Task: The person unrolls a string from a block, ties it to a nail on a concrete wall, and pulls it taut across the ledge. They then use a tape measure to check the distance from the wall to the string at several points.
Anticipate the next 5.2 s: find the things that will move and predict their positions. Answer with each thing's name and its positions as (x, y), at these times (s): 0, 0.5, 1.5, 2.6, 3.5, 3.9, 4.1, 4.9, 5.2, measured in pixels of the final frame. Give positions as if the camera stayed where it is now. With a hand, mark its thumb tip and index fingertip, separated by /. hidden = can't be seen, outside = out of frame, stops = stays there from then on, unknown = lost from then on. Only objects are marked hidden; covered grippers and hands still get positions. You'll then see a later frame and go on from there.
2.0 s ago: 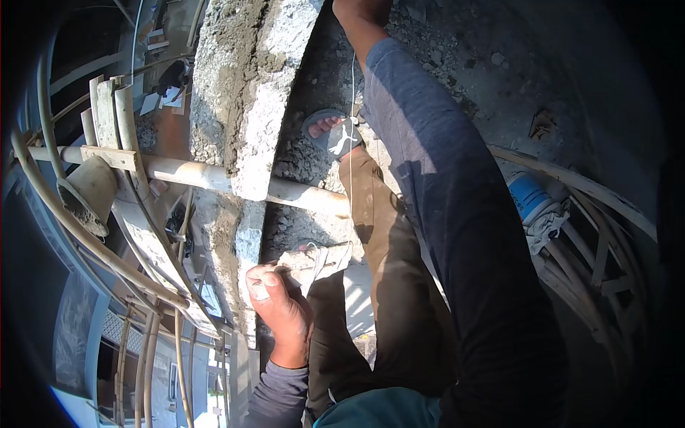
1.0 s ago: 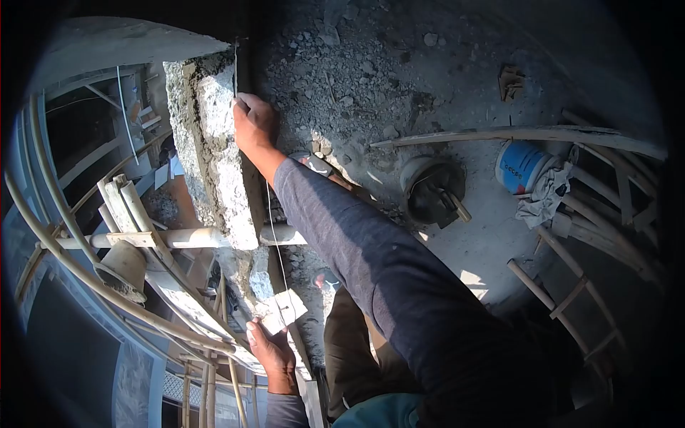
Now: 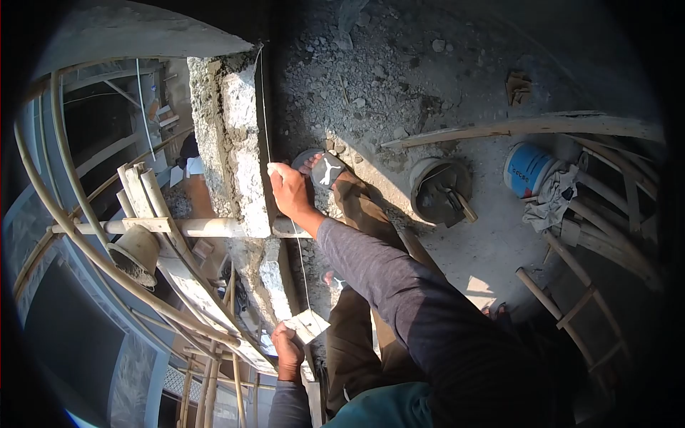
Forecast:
flat white string winder block: (305, 326) (303, 326) (332, 318) (295, 305) (288, 305) (288, 309) (278, 323) (287, 408) outside
thin white string: (269, 158) (281, 229) (289, 164) (277, 180) (289, 178) (290, 188) (261, 224) (261, 411) outside
left hand: (287, 328)/(295, 322) (282, 304)/(295, 308) (318, 299)/(315, 295) (304, 302)/(287, 297) (292, 298)/(282, 301) (282, 309)/(289, 320) (272, 322)/(284, 330) (290, 413)/(277, 404) outside
right hand: (273, 168)/(271, 163) (258, 175)/(261, 174) (268, 48)/(264, 54) (273, 38)/(268, 43) (274, 53)/(278, 57) (305, 184)/(306, 186) (320, 229)/(323, 224) (299, 419)/(308, 397) (283, 422)/(285, 408)

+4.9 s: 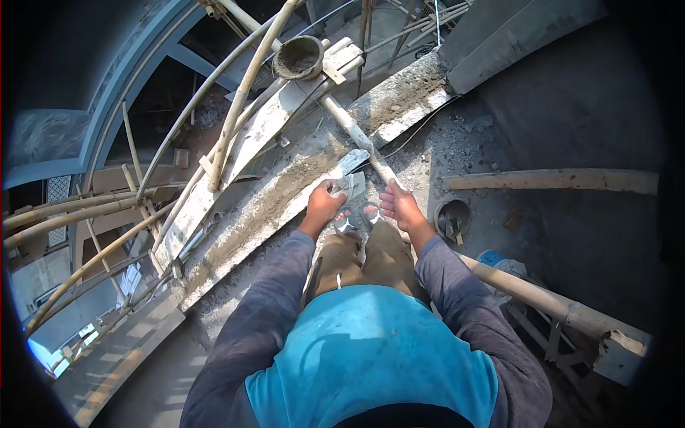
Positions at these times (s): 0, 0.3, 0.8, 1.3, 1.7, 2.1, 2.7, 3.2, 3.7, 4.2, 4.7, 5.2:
flat white string winder block: (350, 186) (344, 207) (304, 243) (250, 338) (227, 358) (219, 365) (192, 359) (186, 349) (192, 343) (193, 337) (206, 323) (205, 322)
thin white string: (412, 136) (402, 149) (355, 201) (349, 269) (280, 339) (230, 376) (189, 354) (182, 349) (182, 327) (201, 311) (220, 299) (203, 305)
left hand: (345, 193)/(335, 183) (338, 217)/(329, 203) (295, 273)/(279, 257) (245, 366)/(236, 357) (225, 386)/(217, 379) (216, 390)/(208, 384) (178, 374)/(177, 369) (173, 357)/(172, 353) (179, 351)/(179, 348) (183, 342)/(184, 341) (197, 328)/(198, 327) (191, 319)/(191, 316)
right hand: (392, 178)/(385, 187) (369, 173)/(359, 180) (371, 172)/(362, 173) (378, 163)/(369, 165) (279, 288)/(295, 293) (224, 361)/(230, 365) (184, 320)/(187, 325) (217, 381)/(218, 374) (208, 391)/(209, 387) (194, 338)/(198, 337) (202, 312)/(203, 312) (194, 311)/(195, 310)

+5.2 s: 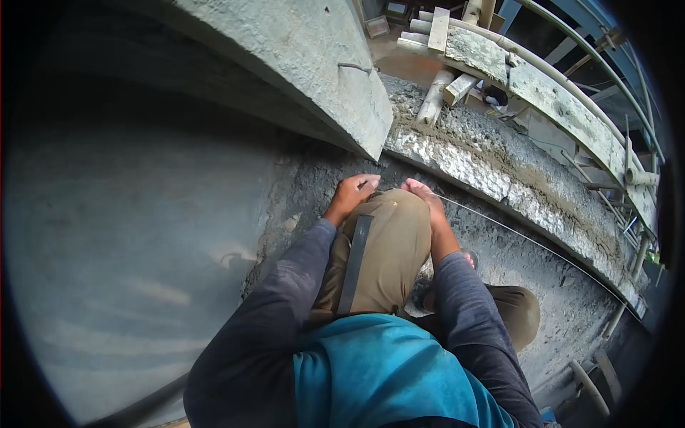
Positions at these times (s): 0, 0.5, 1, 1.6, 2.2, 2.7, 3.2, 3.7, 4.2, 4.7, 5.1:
flat white string winder block: (352, 208) (359, 206) (346, 190) stops
thin white string: (519, 234) (521, 259) (488, 229) (491, 238) (475, 231) (475, 232) (450, 234) (348, 175) (344, 173) (359, 176) (364, 174)
left hand: (375, 178)/(375, 173) (368, 192)/(368, 191) (335, 157)/(334, 156) (338, 150)/(334, 152) (336, 152)/(331, 151) (332, 148)/(328, 146) (337, 166)/(344, 172) (346, 194)/(353, 187) (350, 197)/(363, 188) (363, 158)/(365, 156) (370, 154)/(370, 153)
right hand: (414, 182)/(409, 179) (412, 199)/(407, 200) (425, 233)/(428, 233) (447, 234)/(458, 227) (437, 236)/(444, 228) (437, 238)/(444, 231) (361, 194)/(362, 196) (341, 181)/(343, 189) (366, 161)/(359, 166) (326, 166)/(325, 167) (325, 156)/(326, 155)

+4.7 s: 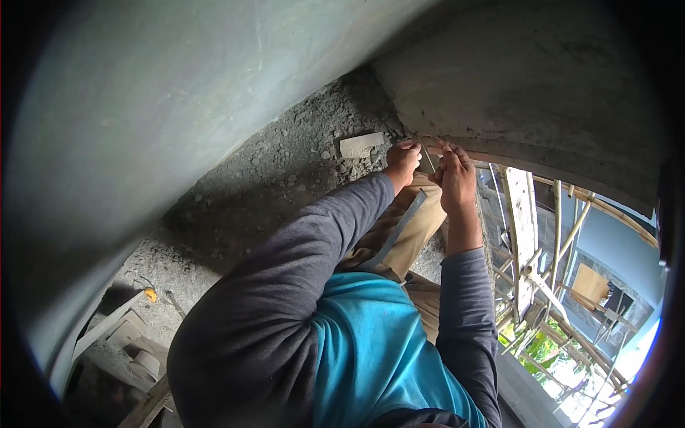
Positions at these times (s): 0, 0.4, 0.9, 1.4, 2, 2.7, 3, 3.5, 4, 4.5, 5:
thin white string: (429, 159) (431, 161) (428, 154) (460, 225) (459, 223) (474, 254) (481, 258) (474, 259) (473, 260) (474, 262) (466, 277)
left hand: (420, 142)/(420, 141) (422, 142)/(422, 141) (410, 129)/(410, 118) (422, 120)/(409, 127) (407, 120)/(410, 120) (419, 127)/(409, 130) (423, 129)/(413, 132) (420, 127)/(409, 118) (415, 126)/(406, 116) (424, 131)/(413, 126) (426, 143)/(415, 136)
right hand: (447, 146)/(437, 142) (457, 141)/(446, 135) (455, 138)/(443, 135) (406, 164)/(410, 152) (391, 169)/(399, 158) (443, 186)/(436, 179) (453, 184)/(453, 179) (439, 176)/(438, 176) (441, 175)/(441, 175) (442, 174)/(442, 173) (444, 184)/(443, 180)

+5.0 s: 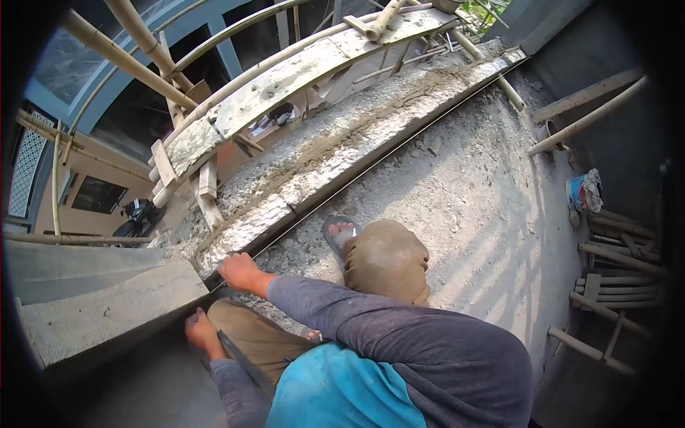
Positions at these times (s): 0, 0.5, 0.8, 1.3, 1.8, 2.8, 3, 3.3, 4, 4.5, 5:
thin white string: (364, 172) (384, 158) (382, 159) (382, 158) (371, 165) (321, 206) (316, 211) (317, 210) (316, 212) (316, 209) (298, 228)
left hand: (199, 306)/(198, 313) (200, 307)/(199, 317) (199, 307)/(198, 316) (194, 306)/(194, 313) (191, 306)/(193, 315) (191, 309)/(194, 317) (189, 309)/(192, 318) (189, 309)/(192, 316) (188, 309)/(185, 316) (185, 312)/(184, 315) (184, 319)/(185, 324)
right hand: (229, 273)/(229, 271) (236, 266)/(236, 264) (237, 266)/(238, 265) (239, 263)/(241, 262) (234, 263)/(238, 263) (229, 278)/(230, 274) (228, 279)/(229, 275) (226, 277)/(228, 274) (223, 283)/(226, 280) (221, 279)/(226, 276) (203, 306)/(211, 306)

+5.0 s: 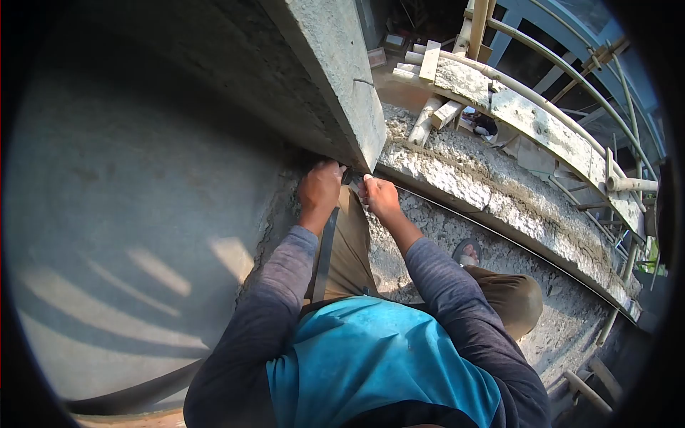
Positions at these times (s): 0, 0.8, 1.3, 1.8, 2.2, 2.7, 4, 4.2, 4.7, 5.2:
left hand: (341, 164)/(333, 167) (346, 165)/(341, 163) (355, 166)/(352, 171) (346, 162)/(345, 163) (348, 163)/(347, 161) (348, 162)/(342, 151) (351, 177)/(353, 178) (357, 179)/(363, 177) (337, 162)/(339, 161) (338, 175)/(334, 176)
right hand: (363, 177)/(365, 184) (374, 174)/(368, 173) (348, 189)/(350, 189) (349, 193)/(350, 193) (359, 187)/(358, 186) (385, 174)/(381, 179) (377, 190)/(385, 198) (370, 185)/(376, 196) (352, 193)/(352, 191) (344, 166)/(337, 179)

